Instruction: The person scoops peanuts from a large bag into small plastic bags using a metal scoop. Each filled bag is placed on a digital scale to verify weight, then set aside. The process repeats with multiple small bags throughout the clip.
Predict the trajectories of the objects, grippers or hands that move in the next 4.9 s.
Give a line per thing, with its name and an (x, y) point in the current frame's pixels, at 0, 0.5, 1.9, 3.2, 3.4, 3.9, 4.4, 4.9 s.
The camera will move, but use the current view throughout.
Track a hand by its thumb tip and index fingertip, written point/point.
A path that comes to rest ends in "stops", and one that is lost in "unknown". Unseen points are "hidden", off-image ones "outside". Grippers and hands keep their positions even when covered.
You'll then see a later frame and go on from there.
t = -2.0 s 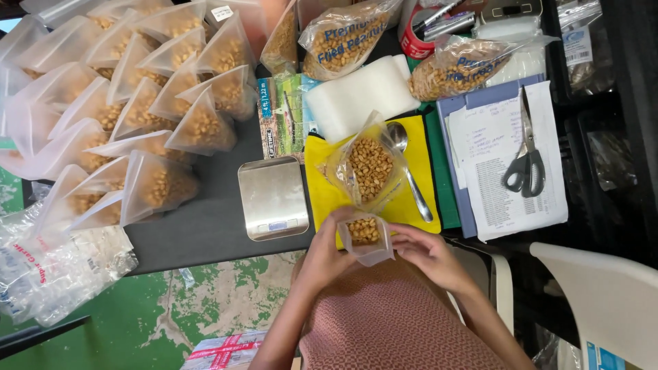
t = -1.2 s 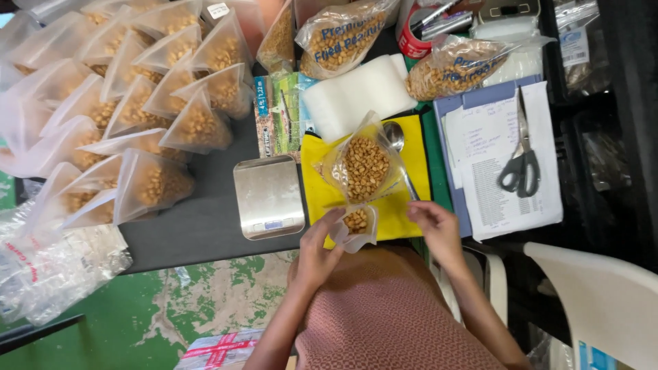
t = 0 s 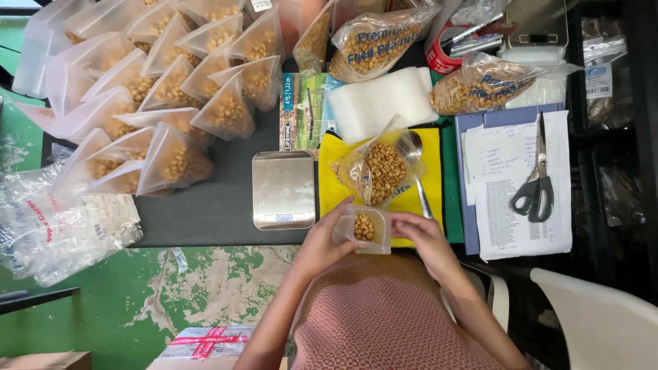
small frosted pouch of peanuts: (365, 229) (359, 236) (363, 240) (361, 235) (361, 239) (361, 238) (344, 243) (156, 202)
left hand: (368, 245)/(357, 193) (362, 247)/(356, 198) (373, 242)/(374, 233) (361, 232)/(366, 226) (366, 233)/(370, 236) (348, 228)/(348, 227) (354, 260)/(357, 224) (186, 209)/(167, 206)
right hand: (398, 225)/(385, 214) (392, 228)/(370, 208) (376, 244)/(377, 227) (382, 232)/(379, 234) (370, 234)/(369, 235) (390, 239)/(394, 240) (386, 250)/(380, 252) (376, 230)/(372, 225)

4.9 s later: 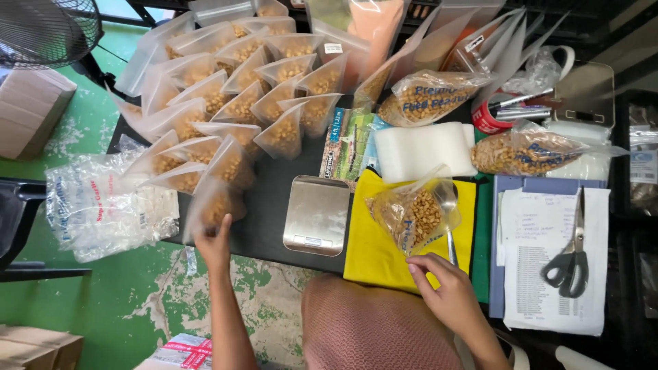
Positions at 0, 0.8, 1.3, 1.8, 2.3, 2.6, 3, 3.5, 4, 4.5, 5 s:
small frosted pouch of peanuts: (213, 203) (204, 193) stops
small frosted plastic pouch: hidden hidden (396, 154) (383, 224) (400, 221) (403, 232) (395, 238) (408, 199) (380, 225) (411, 210) (407, 213)
left hand: (227, 215)/(210, 208) (380, 155)/(357, 152) (358, 157)/(360, 165) (412, 250)/(404, 252) (411, 257)/(401, 267) (444, 268)/(433, 277) (442, 253)/(434, 266) (409, 221)/(400, 236) (422, 258)/(424, 257) (356, 188)/(337, 164) (342, 180)/(342, 186)
right hand: (411, 270)/(407, 264) (469, 284)/(465, 281) (474, 285)/(470, 277) (382, 262)/(392, 256) (407, 282)/(407, 264) (421, 289)/(435, 277) (445, 239)/(448, 260) (447, 209)/(457, 225) (423, 242)/(420, 224) (435, 261)/(452, 211) (422, 262)/(443, 217)

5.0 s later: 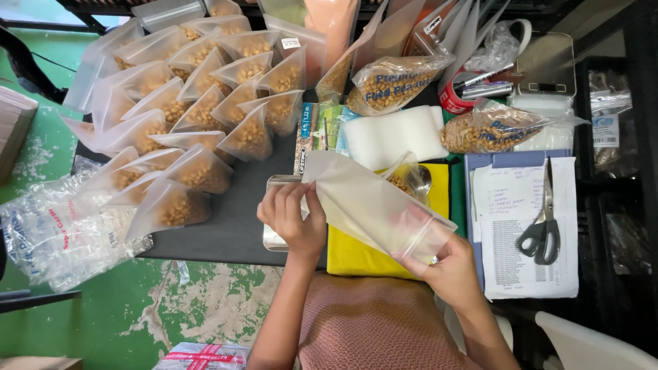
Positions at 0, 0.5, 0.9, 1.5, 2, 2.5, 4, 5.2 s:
small frosted plastic pouch: (375, 209) (386, 219) (375, 221) (364, 235) (293, 239) (338, 241) (332, 251) (350, 202)
long metal spoon: (423, 197) (423, 197) (423, 197) (423, 197) (459, 212) (440, 223) (441, 234) (506, 222)
left hand: (307, 183)/(307, 189) (312, 216)/(311, 209) (379, 270)/(373, 187) (366, 267)/(360, 202) (265, 202)/(289, 200) (310, 199)/(349, 206) (304, 204)/(326, 209) (376, 233)/(368, 174)
right hand: (395, 256)/(412, 209) (414, 258)/(427, 221) (403, 258)/(418, 221) (451, 227)/(448, 228) (460, 245)/(467, 243) (451, 234)/(445, 229) (478, 237)/(468, 234) (553, 213)/(542, 221)

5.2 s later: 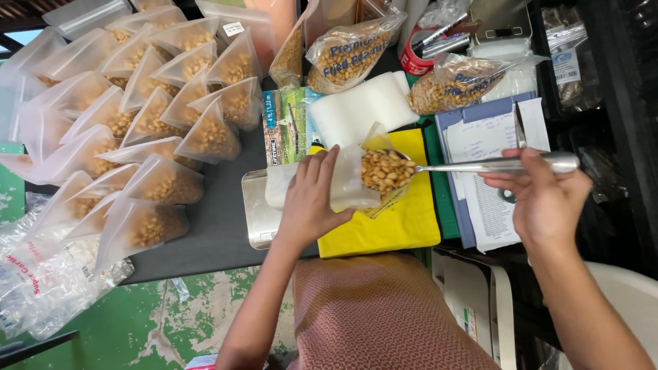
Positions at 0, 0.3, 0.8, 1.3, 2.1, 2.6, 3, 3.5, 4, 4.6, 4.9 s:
small frosted plastic pouch: (324, 182) (348, 178) (323, 183) (332, 188) (321, 188) (330, 189) (352, 186) (332, 194) (338, 192) (327, 195) (324, 195)
long metal spoon: (473, 166) (415, 205) (394, 187) (399, 196) (443, 188) (478, 178) (411, 201) (396, 189) (403, 197) (428, 191) (447, 190)
left hand: (356, 208)/(336, 149) (361, 212)/(321, 144) (347, 202)/(300, 167) (352, 208)/(312, 171) (337, 210)/(296, 159) (343, 214)/(323, 160) (366, 216)/(330, 151) (348, 217)/(312, 178) (353, 214)/(320, 177) (350, 220)/(306, 169) (342, 221)/(303, 169)
right hand: (524, 153)/(515, 163) (438, 226)/(433, 214) (405, 198)/(399, 191) (418, 197)/(409, 196) (486, 184)/(479, 184) (529, 165)/(521, 172) (431, 211)/(428, 210) (398, 193)/(393, 185) (425, 193)/(414, 192) (472, 185)/(465, 186) (495, 186)/(490, 187)

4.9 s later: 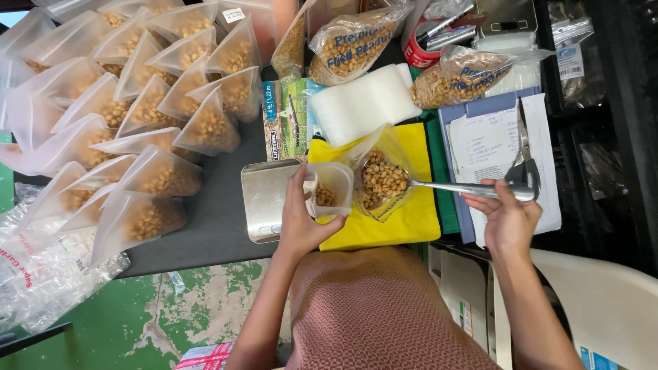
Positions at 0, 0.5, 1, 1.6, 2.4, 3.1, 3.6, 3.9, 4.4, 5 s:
small frosted plastic pouch: (327, 190) (338, 188) (342, 190) (339, 192) (339, 193) (355, 189) (342, 197) (346, 196) (342, 201) (347, 195)
long metal spoon: (450, 186) (493, 171) (457, 215) (402, 190) (455, 188) (409, 203) (399, 182) (407, 202) (435, 199) (492, 179)
left hand: (345, 217)/(306, 163) (358, 214)/(333, 155) (358, 215)/(323, 164) (354, 215)/(322, 178) (353, 219)/(320, 165) (366, 218)/(333, 157) (354, 222)/(324, 178) (357, 219)/(329, 179) (355, 225)/(325, 176) (363, 222)/(334, 163)
right hand: (499, 183)/(493, 184) (554, 156)/(538, 167) (502, 253)/(496, 233) (425, 187)/(413, 187) (503, 179)/(493, 187) (424, 211)/(422, 211) (403, 189)/(399, 184) (427, 206)/(417, 202) (481, 197)/(469, 197) (550, 165)/(538, 171)

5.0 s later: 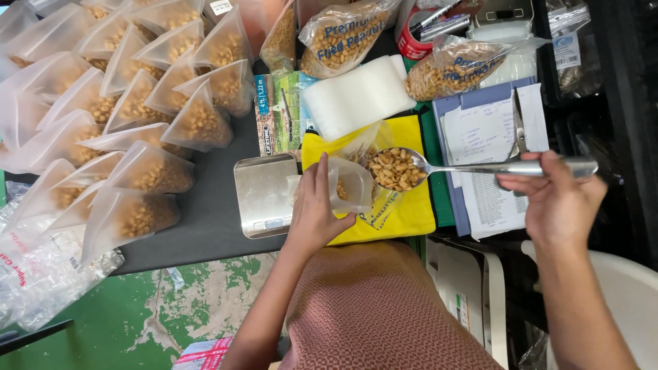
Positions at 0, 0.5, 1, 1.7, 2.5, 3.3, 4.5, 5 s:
small frosted plastic pouch: (339, 187) (343, 182) (314, 193) (258, 195) stops
long metal spoon: (483, 169) (389, 206) (384, 215) (504, 201) (389, 170) (457, 186) (343, 215) (477, 193)
open clear bag of peanuts: (376, 173) (376, 173) (376, 173) (376, 173) (356, 173) (362, 171) stops
left hand: (355, 214)/(325, 155) (354, 207)/(317, 151) (330, 205)/(281, 163) (281, 215)/(211, 215) (317, 182)/(342, 186) (310, 217)/(317, 213) (308, 226)/(316, 218) (322, 198)/(340, 196)
right hand: (542, 153)/(529, 160) (400, 222)/(398, 206) (425, 248)/(417, 227) (591, 219)/(577, 225) (399, 178)/(394, 173) (507, 189)/(499, 192) (416, 249)/(390, 226) (539, 205)/(526, 205)

